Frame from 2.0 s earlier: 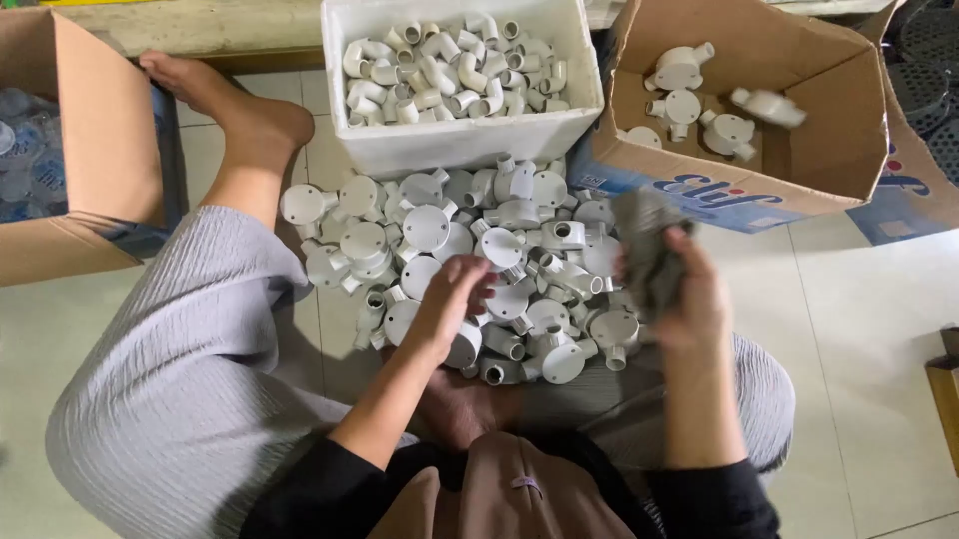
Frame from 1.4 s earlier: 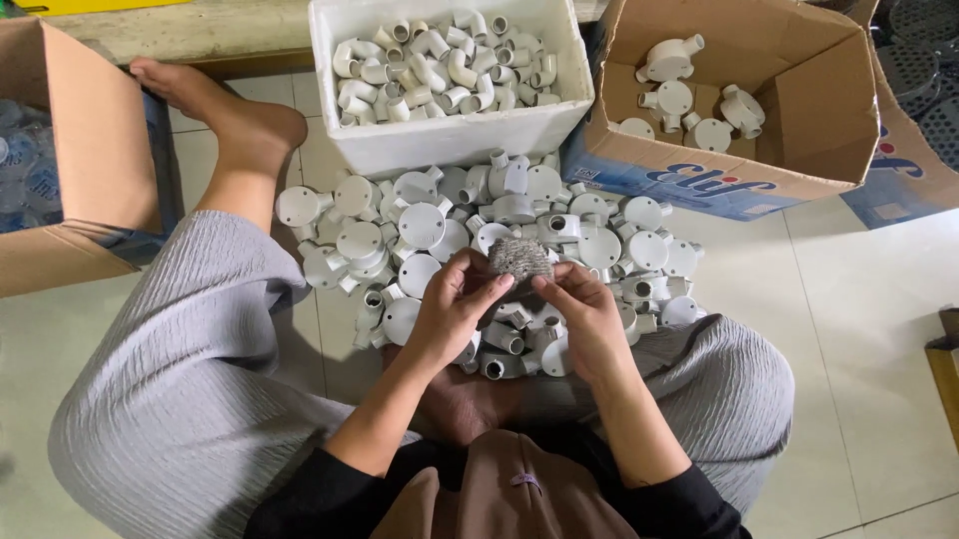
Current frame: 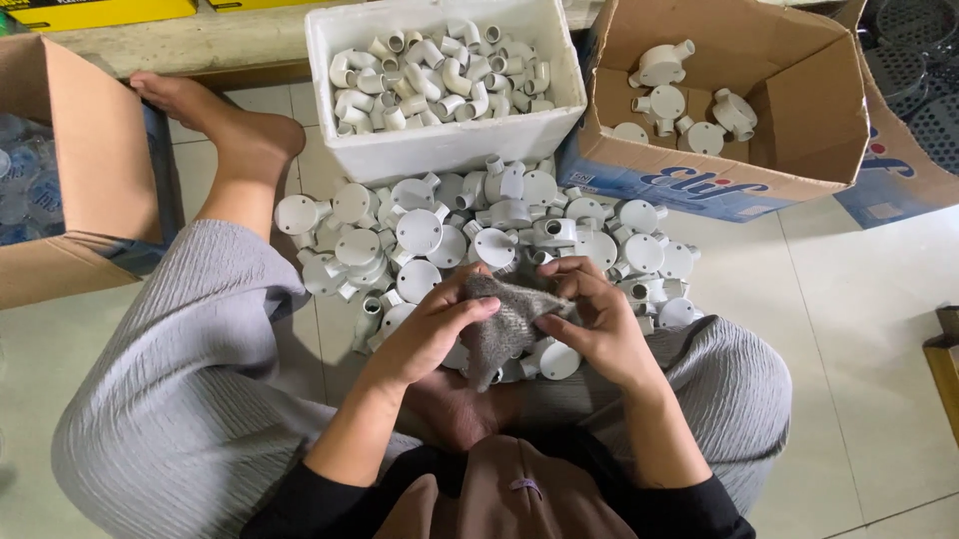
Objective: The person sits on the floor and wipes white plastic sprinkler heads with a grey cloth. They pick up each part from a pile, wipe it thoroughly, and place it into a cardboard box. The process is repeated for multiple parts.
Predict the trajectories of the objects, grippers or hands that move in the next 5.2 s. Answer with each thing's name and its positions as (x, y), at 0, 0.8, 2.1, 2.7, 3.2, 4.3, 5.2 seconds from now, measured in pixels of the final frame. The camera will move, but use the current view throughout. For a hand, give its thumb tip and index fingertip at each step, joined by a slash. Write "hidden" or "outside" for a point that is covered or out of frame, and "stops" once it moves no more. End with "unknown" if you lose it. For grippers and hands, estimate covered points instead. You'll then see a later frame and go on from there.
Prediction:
grey cloth: (506, 319) (518, 309) (483, 294) (458, 287) (458, 278) (570, 266) (597, 271)
white round plastic fitting: hidden hidden hidden hidden hidden (482, 281) (496, 232)
left hand: (496, 298)/(497, 307) (507, 294)/(496, 266) (451, 247)/(478, 253) (454, 243)/(492, 254) (454, 236)/(490, 248) (458, 234)/(483, 241) (436, 182)/(486, 170)
right hand: (537, 321)/(556, 310) (548, 309)/(540, 301) (508, 297)/(497, 265) (463, 315)/(443, 262) (446, 308)/(461, 249) (557, 267)/(552, 255) (625, 287)/(607, 253)

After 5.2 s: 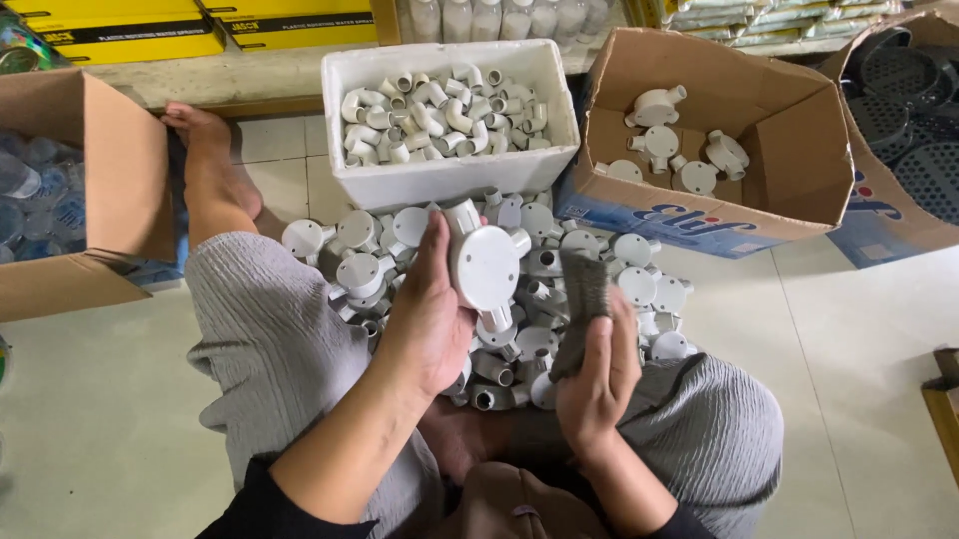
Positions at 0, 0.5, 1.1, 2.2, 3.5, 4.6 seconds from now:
grey cloth: (581, 307) (518, 259) (544, 268) (557, 319) (580, 292) (609, 329)
white round plastic fitting: (485, 266) (503, 252) (518, 262) (533, 279) (551, 291) (559, 332)
left hand: (430, 220)/(479, 208) (501, 215)/(533, 229) (482, 218)/(522, 231) (540, 259)/(529, 247) (567, 330)/(555, 270) (565, 354)/(562, 302)
right hand: (606, 324)/(591, 290) (503, 322)/(517, 252) (505, 353)/(523, 288) (520, 326)/(569, 320) (594, 295)/(572, 242) (595, 373)/(607, 326)

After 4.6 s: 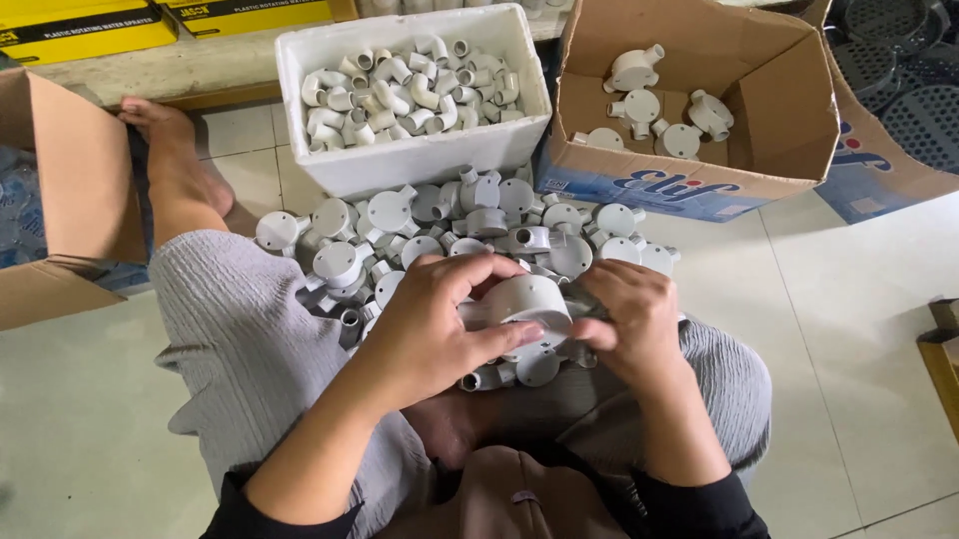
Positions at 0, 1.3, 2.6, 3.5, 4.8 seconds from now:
grey cloth: (584, 304) (592, 321) (529, 314) (565, 267) (490, 265)
white round plastic fitting: (524, 310) (513, 307) (464, 264) (667, 100) (667, 100)
left hand: (529, 333)/(525, 279) (529, 328)/(520, 300) (481, 255)/(451, 264) (456, 257)/(465, 264) (457, 290)/(476, 278)
right hand: (569, 350)/(584, 301) (575, 255)/(554, 298) (517, 298)/(537, 321) (543, 282)/(551, 255) (492, 281)/(489, 236)

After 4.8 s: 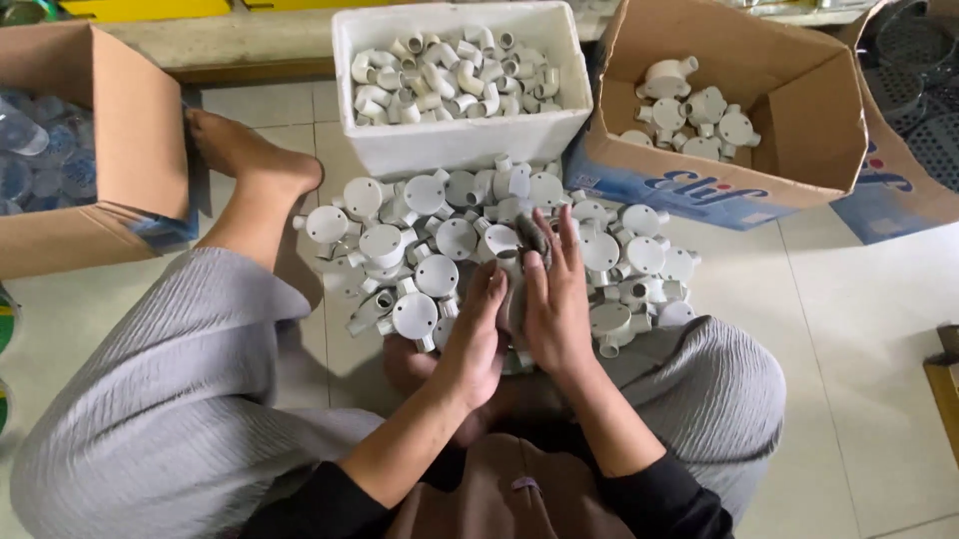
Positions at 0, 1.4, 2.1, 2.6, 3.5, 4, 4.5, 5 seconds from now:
grey cloth: (532, 243) (493, 272) (518, 308) (533, 298) (464, 286) (566, 286) (498, 262) (512, 273)
white round plastic fitting: (509, 292) hidden (477, 278) (496, 258) (470, 263) (467, 269) (476, 279) (486, 291)
left hand: (501, 263)/(515, 256) (499, 280)/(515, 260) (435, 256)/(469, 241) (488, 272)/(478, 259) (441, 235)/(472, 236) (429, 244)/(469, 245) (456, 256)/(500, 266) (473, 274)/(488, 261)
right hand: (534, 258)/(533, 215) (500, 284)/(493, 241) (523, 307)/(521, 287) (524, 304)/(537, 273) (460, 333)/(453, 296) (590, 274)/(572, 259) (496, 285)/(498, 235) (517, 281)/(509, 255)

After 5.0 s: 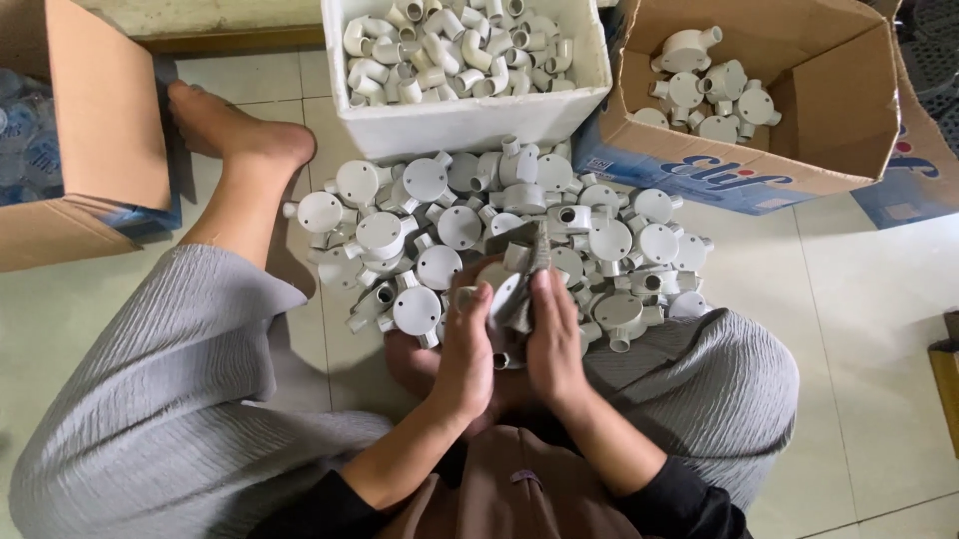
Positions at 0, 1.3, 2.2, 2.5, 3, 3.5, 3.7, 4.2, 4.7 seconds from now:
grey cloth: (524, 269) (524, 331) (545, 296) (562, 301) (550, 276) (568, 324) (575, 319) (549, 265) (574, 276)
white round plastic fitting: (499, 292) (502, 274) (519, 285) (503, 268) (521, 290) (539, 293) (512, 280) (523, 309) (518, 279)
left hand: (487, 276)/(500, 258) (504, 276)/(504, 254) (519, 296)/(501, 265) (499, 282)/(494, 250) (531, 304)/(526, 283) (537, 313)/(523, 273) (488, 274)/(499, 256) (519, 295)/(501, 268) (516, 298)/(496, 256)
right hand: (531, 279)/(520, 249) (504, 319)/(530, 324) (556, 294)/(532, 299) (567, 281)/(568, 280) (525, 308)/(561, 285) (561, 251)/(559, 285) (569, 256)/(548, 295) (538, 261)/(531, 291) (562, 269)/(558, 290)

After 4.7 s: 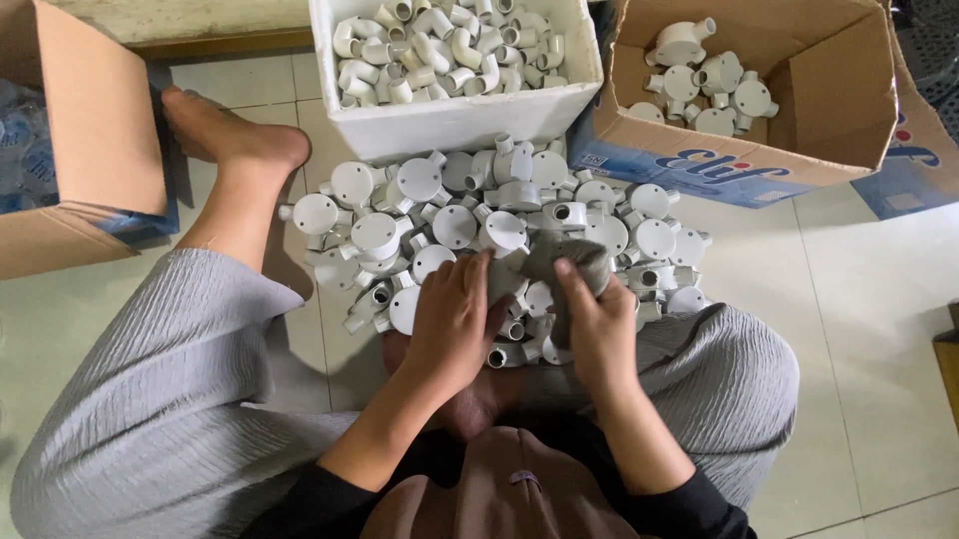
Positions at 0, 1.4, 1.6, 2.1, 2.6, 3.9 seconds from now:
grey cloth: (566, 273) (543, 290) (633, 233) (617, 252) (589, 266) (543, 285)
white round plastic fitting: (502, 277) (495, 262) (623, 148) (664, 93) stops
white round plastic fitting: hidden hidden (461, 328) (465, 322) (499, 317) (474, 328)
left hand: (509, 296)/(489, 254) (498, 266)/(482, 269) (486, 271)/(455, 260) (460, 309)/(460, 311) (507, 349)/(515, 292) (480, 327)/(504, 283)
right hand: (554, 265)/(551, 287) (501, 282)/(515, 303) (655, 168)/(624, 186) (622, 239)/(610, 230) (636, 252)/(597, 238) (553, 310)/(549, 298)

